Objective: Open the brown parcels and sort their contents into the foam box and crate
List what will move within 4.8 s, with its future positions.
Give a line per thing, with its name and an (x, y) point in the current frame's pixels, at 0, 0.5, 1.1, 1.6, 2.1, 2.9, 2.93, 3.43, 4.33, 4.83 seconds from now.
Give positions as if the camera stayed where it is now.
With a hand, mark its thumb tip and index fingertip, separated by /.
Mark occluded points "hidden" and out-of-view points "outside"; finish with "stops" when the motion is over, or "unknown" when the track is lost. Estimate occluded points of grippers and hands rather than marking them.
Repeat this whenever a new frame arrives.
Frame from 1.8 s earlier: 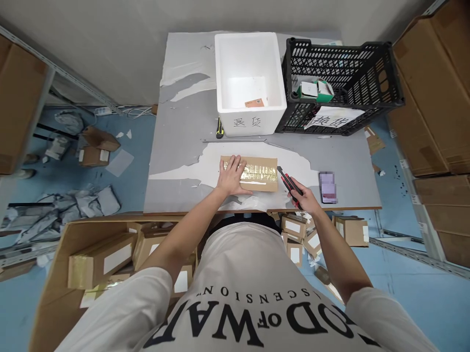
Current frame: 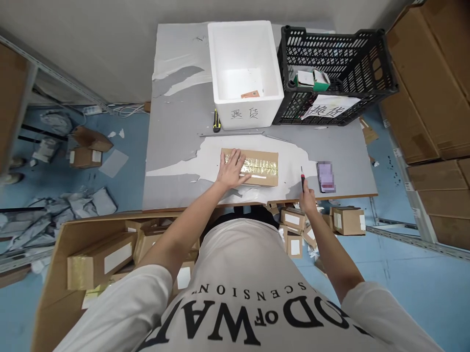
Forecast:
red and black utility knife: (303, 184) (296, 179) (289, 182) stops
left hand: (251, 175)/(246, 156) (250, 192)/(248, 174) (249, 196)/(248, 175) (249, 199)/(248, 175) (247, 197)/(247, 174) (226, 182)/(229, 158) (224, 183)/(229, 157) (247, 184)/(246, 178) (240, 187)/(221, 159) (240, 186)/(223, 160)
right hand: (302, 193)/(307, 181) (292, 186)/(297, 176) (256, 169)/(254, 153) (261, 142)/(267, 142) (256, 168)/(253, 160) (257, 204)/(253, 191) (256, 204)/(253, 191) (250, 179)/(248, 177) (263, 176)/(280, 161) (253, 173)/(255, 161)

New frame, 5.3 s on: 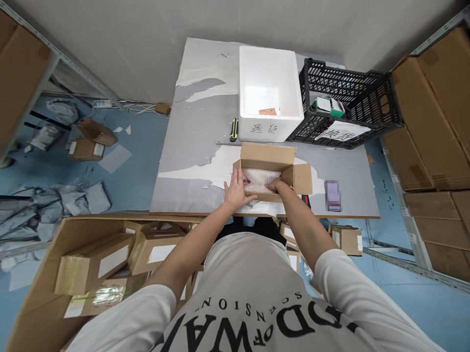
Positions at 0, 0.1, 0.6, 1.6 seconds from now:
illustrated paperback book: (261, 181) (262, 180) (265, 182) (315, 186)
white wrapping sheet: (260, 180) (261, 179) (264, 183) (361, 192)
right hand: (263, 184)/(276, 178) (264, 183)/(275, 181) (276, 180)/(278, 178) (303, 201)/(305, 188)

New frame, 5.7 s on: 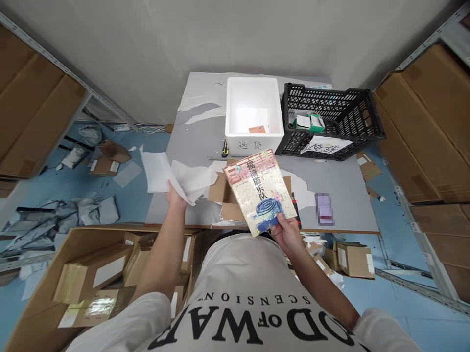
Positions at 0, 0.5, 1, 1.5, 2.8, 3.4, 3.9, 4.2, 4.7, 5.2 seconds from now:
illustrated paperback book: (260, 192) (275, 178) (268, 178) (243, 188) (244, 186) (245, 191) (254, 131) (253, 130) (262, 130) (262, 130)
white wrapping sheet: (176, 176) (156, 184) stops
left hand: (173, 178)/(175, 181) (212, 181)/(199, 168) unknown
right hand: (278, 213)/(278, 201) (282, 205)/(286, 191) (277, 208)/(284, 193) (258, 231)/(262, 206) (247, 222)/(249, 202) (263, 209)/(261, 194) (269, 142)/(268, 135) (267, 125)/(266, 123) (281, 137)/(283, 132) (270, 221)/(269, 211)

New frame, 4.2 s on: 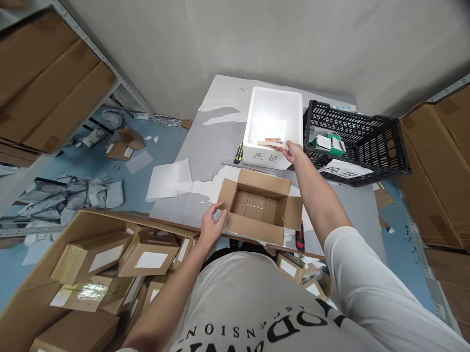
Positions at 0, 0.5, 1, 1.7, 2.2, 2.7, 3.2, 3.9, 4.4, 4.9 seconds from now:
long taped cardboard box: (259, 206) (259, 206) (257, 206) (257, 217) (257, 204) (258, 197) stops
red and black utility knife: (300, 236) (300, 236) (300, 236) (300, 236) (300, 236) (301, 224) (303, 195) (250, 189) (271, 195) (309, 209)
left hand: (226, 210)/(224, 203) (221, 209)/(216, 202) (232, 225)/(233, 221) (228, 225)/(220, 205) (240, 208)/(232, 191) (251, 213)/(252, 200) (250, 216)/(251, 200) stops
right hand: (287, 140)/(286, 138) (301, 156)/(303, 151) (274, 239)/(274, 228) (286, 236)/(291, 215) (277, 211)/(279, 206) (294, 219)/(300, 215) (297, 206)/(300, 190) (258, 195)/(245, 187) (282, 199)/(268, 193) (329, 220)/(304, 207)

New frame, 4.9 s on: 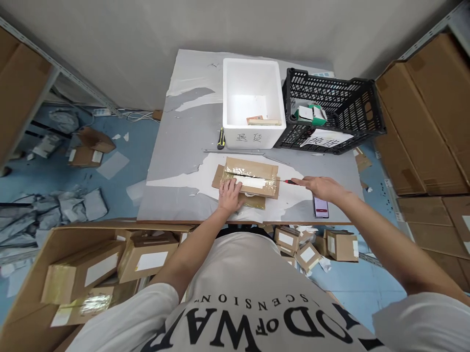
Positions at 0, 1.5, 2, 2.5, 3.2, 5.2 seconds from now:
long taped cardboard box: (249, 181) (255, 181) (383, 276) (366, 324) hidden hidden
red and black utility knife: (297, 182) hidden (288, 199) stops
left hand: (243, 200)/(240, 184) (225, 191)/(224, 181) (343, 251)/(341, 236) (347, 278)/(340, 256) (209, 227)/(196, 208) (133, 286)/(137, 272)
right hand: (317, 189)/(293, 181) (286, 193)/(285, 183) (447, 347)/(413, 300) (380, 331)/(376, 318) (246, 190)/(245, 175) (147, 250)/(149, 244)

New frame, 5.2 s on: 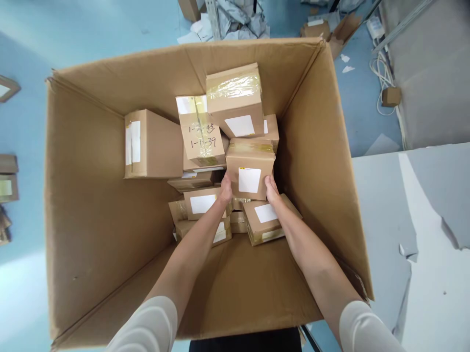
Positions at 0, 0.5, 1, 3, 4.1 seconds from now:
brown parcel with white label: (250, 171) (259, 195) hidden outside outside
right hand: (269, 177)/(266, 168) (310, 188)/(280, 175) unknown

